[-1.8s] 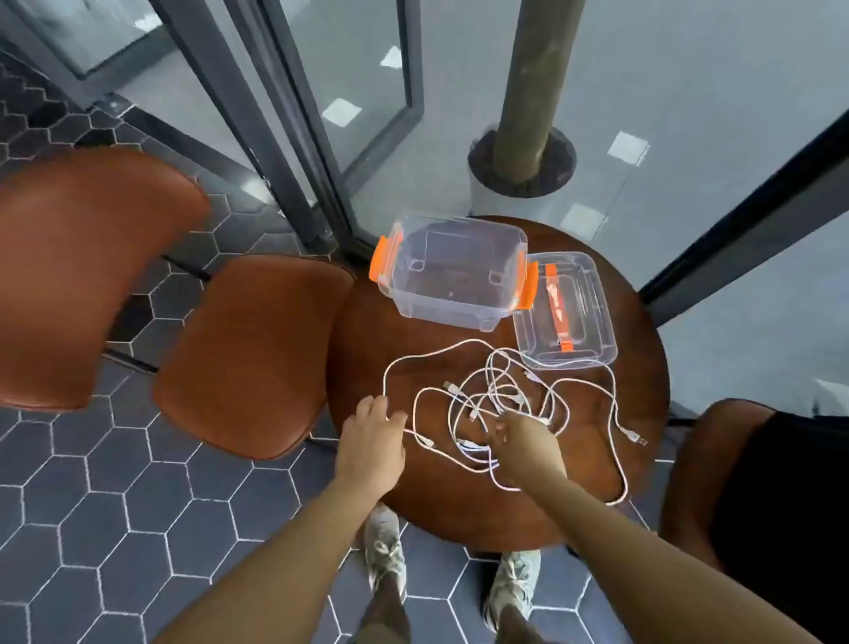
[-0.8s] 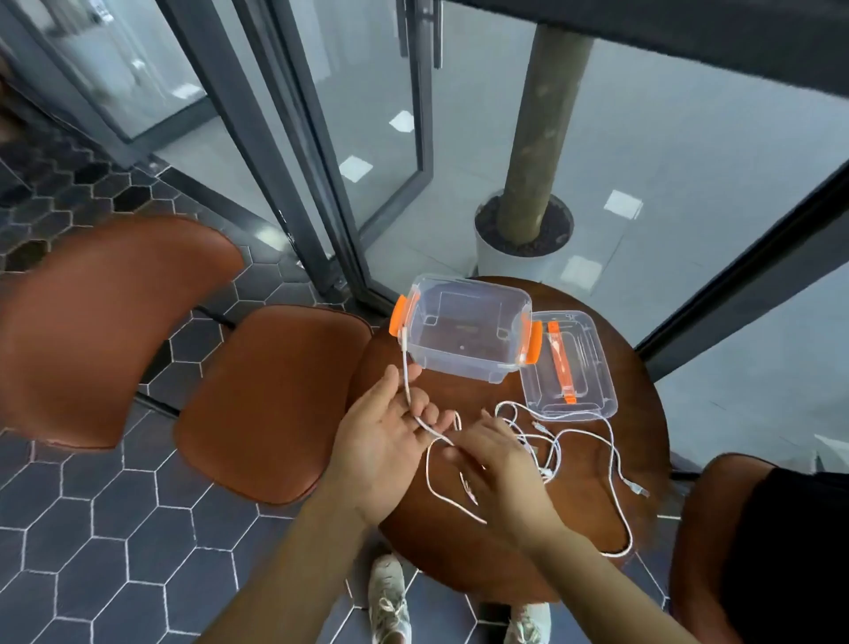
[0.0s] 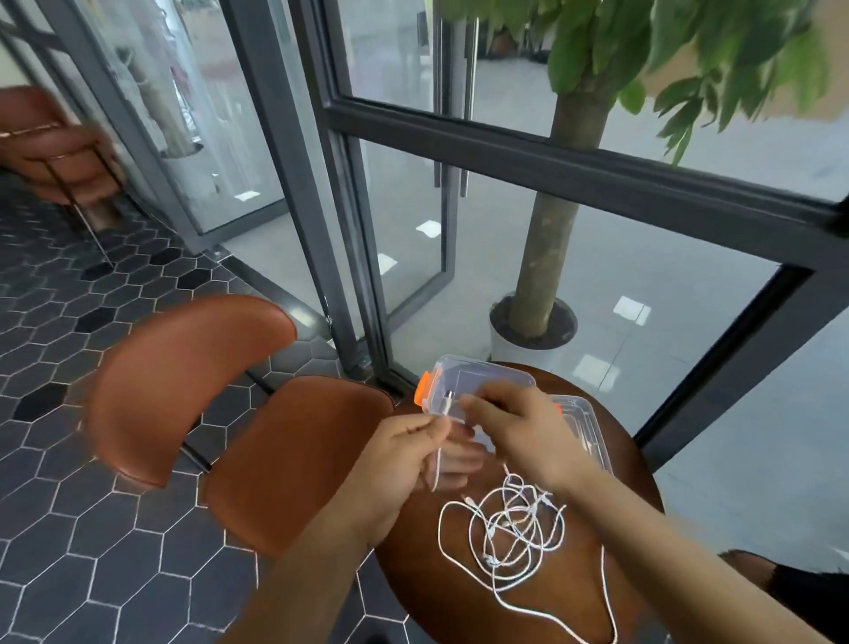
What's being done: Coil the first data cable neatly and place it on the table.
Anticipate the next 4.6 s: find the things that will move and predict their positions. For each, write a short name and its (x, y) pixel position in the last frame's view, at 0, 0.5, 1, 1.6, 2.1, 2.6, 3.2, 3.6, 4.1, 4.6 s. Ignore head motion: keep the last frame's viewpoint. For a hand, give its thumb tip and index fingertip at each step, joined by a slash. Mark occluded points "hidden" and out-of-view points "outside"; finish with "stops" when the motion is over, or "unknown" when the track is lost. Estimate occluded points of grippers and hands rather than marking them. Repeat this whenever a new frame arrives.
white data cable: (442, 449) (425, 430) (444, 429) (444, 393) (444, 393) (459, 458) (450, 437) (438, 432) (479, 476) (470, 449)
left hand: (443, 418)/(469, 434) (414, 387)/(448, 380) (456, 401)/(478, 435) (441, 378)/(471, 371) (429, 351)/(462, 354) (478, 435)/(493, 464) (448, 421)/(470, 413) (406, 379)/(461, 390) (446, 390)/(513, 478) (434, 371)/(499, 420)
right hand: (464, 397)/(475, 431) (442, 489)/(440, 488) (493, 400)/(509, 415) (456, 403)/(452, 402) (481, 436)/(469, 447) (485, 417)/(488, 429) (461, 436)/(461, 434) (461, 495)/(466, 514) (488, 419)/(487, 418) (484, 418)/(478, 410)

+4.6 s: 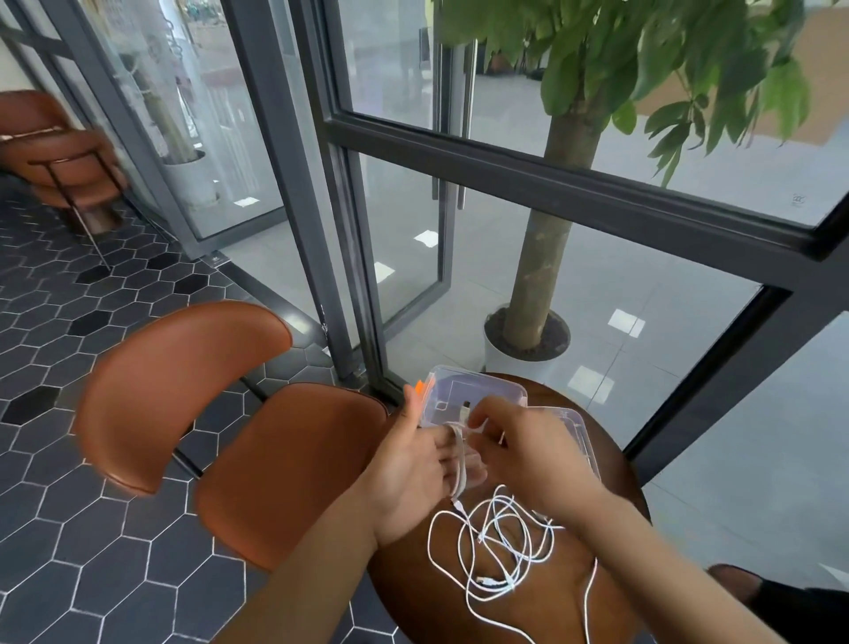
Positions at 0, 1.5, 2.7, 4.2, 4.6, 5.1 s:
white data cable: (459, 458) (451, 475) (476, 458) (498, 403) (490, 429) (488, 440)
left hand: (424, 382)/(488, 430) (447, 467)/(461, 470) (462, 450)/(472, 453) (477, 394)/(485, 404) (471, 415)/(476, 424) (467, 430)/(473, 445)
right hand: (472, 428)/(467, 420) (469, 488)/(473, 465) (490, 454)/(482, 442) (521, 382)/(504, 388) (495, 420)/(493, 405) (488, 430)/(494, 421)

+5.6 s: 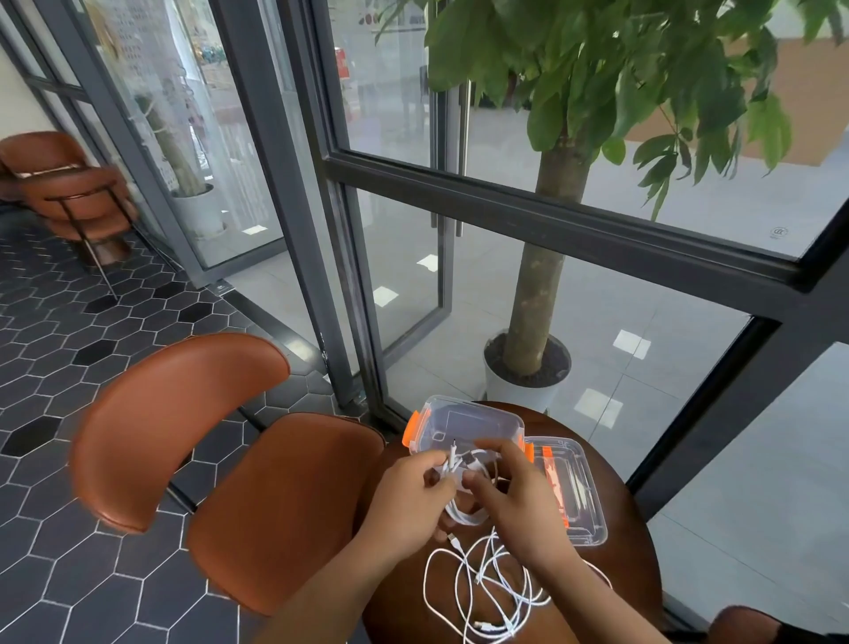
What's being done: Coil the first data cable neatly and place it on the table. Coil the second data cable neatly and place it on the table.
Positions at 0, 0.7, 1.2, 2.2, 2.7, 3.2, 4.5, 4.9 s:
white data cable: (468, 483) (459, 480) (456, 494) (392, 507) stops
white data cable: (494, 582) (494, 582) (494, 582) (494, 582) (494, 582) (494, 582) (487, 577) (483, 561)
left hand: (453, 470)/(465, 472) (444, 462)/(459, 466) (447, 471)/(465, 468) (376, 512)/(384, 500) (383, 504)/(386, 491) (383, 509)/(385, 493) (438, 556)/(443, 544) (461, 539)/(461, 544)
right hand: (471, 472)/(474, 448) (471, 460)/(460, 458) (460, 477)/(463, 464) (394, 490)/(399, 490) (410, 500)/(399, 498) (412, 509)/(405, 501) (471, 584)/(475, 596) (477, 571)/(483, 581)

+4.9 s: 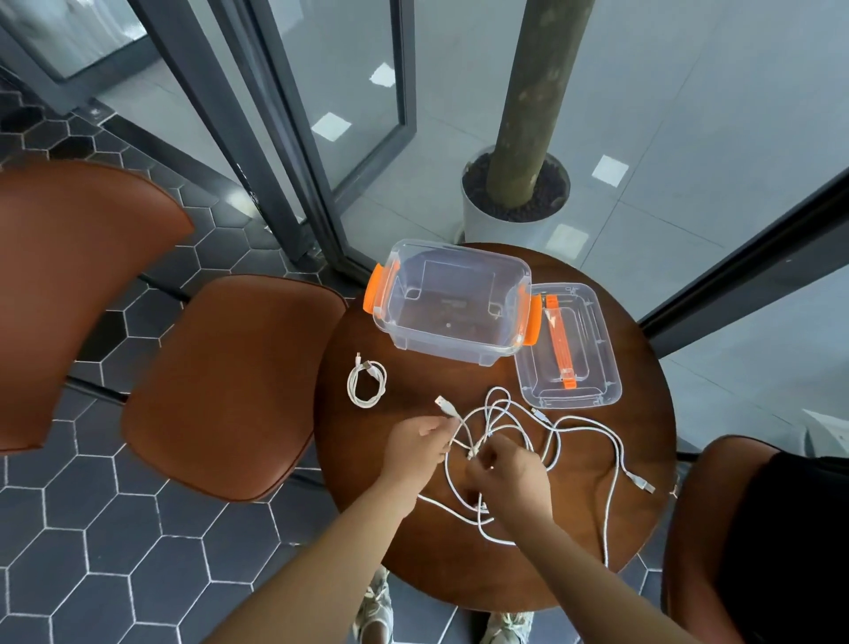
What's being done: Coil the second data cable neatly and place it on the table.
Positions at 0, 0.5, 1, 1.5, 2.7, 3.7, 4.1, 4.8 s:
white data cable: (478, 438) (440, 394) (439, 411) (426, 366) (410, 425) (371, 308) (404, 359) (409, 240)
left hand: (452, 422)/(451, 425) (394, 306)/(445, 315) (451, 385)/(488, 424) (412, 319)/(478, 311) (446, 426)/(500, 443) (314, 223)/(406, 218) (375, 284)/(467, 301) (404, 249)/(432, 268)
right hand: (474, 458)/(483, 470) (477, 471)/(483, 507) (508, 343)/(539, 382) (444, 470)/(454, 509) (473, 344)/(501, 399) (434, 418)/(420, 420) (474, 429)/(478, 440) (465, 203)/(434, 194)

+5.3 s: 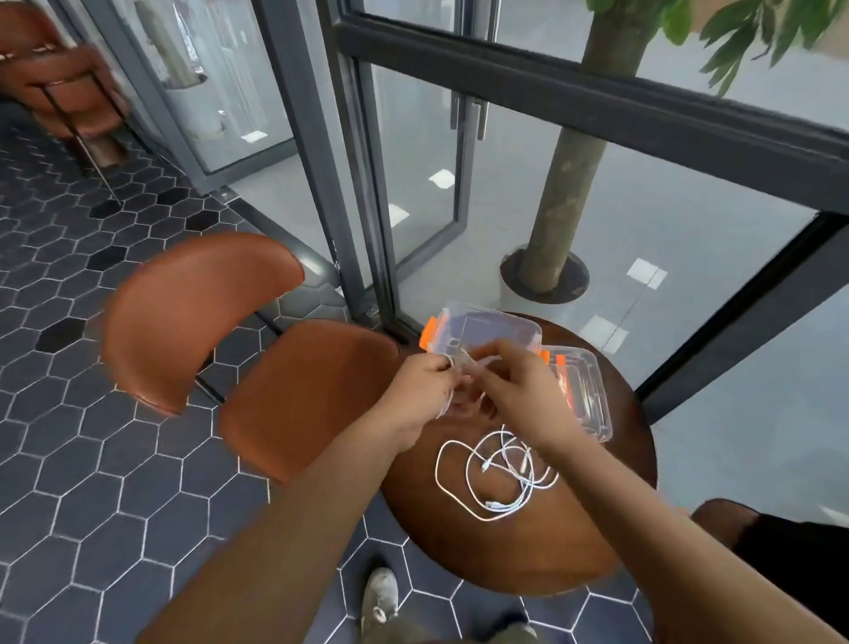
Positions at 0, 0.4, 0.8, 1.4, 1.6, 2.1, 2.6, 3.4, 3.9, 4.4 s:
white data cable: (454, 378) (459, 382) (461, 393) (464, 405) (469, 410) (460, 396) (461, 388) (474, 400) (478, 408) (494, 420)
left hand: (463, 367)/(473, 379) (462, 374)/(476, 386) (458, 375)/(481, 371) (469, 367)/(496, 375) (483, 383)/(510, 400) (471, 377)/(493, 381) (475, 361)/(495, 364) (467, 385)/(479, 386) (488, 395)/(498, 396) (488, 417)/(491, 420)
right hand: (471, 366)/(471, 364) (485, 381)/(469, 374) (469, 414)/(467, 411) (497, 424)/(500, 428) (518, 385)/(511, 385) (490, 355)/(482, 356) (474, 424)/(469, 414) (496, 405)/(491, 412) (491, 425)/(492, 416) (512, 433)/(523, 429)

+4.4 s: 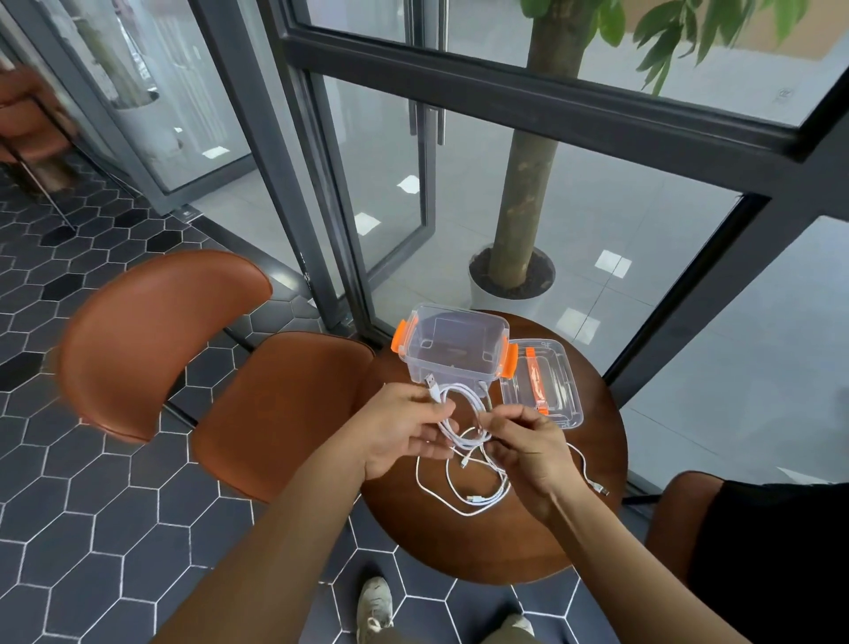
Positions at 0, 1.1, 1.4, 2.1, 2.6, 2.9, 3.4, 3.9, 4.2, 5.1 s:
white data cable: (460, 413) (452, 420) (460, 420) (470, 417) (478, 429) (480, 426) (472, 445) (459, 434) (429, 429) (380, 446)
left hand: (454, 410)/(458, 413) (440, 411)/(449, 415) (447, 414)/(451, 423) (457, 403)/(451, 416) (461, 409)/(467, 418) (465, 411)/(469, 422) (463, 427)/(456, 446) (448, 407)/(460, 409) (414, 425)/(424, 416) (366, 448)/(371, 438)
right hand: (478, 423)/(488, 419) (464, 417)/(461, 381) (465, 406)/(461, 400) (499, 399)/(495, 393) (487, 431)/(475, 427) (486, 431)/(475, 423) (485, 418)/(480, 421) (471, 441)/(477, 423) (446, 434)/(448, 420) (393, 441)/(390, 433)

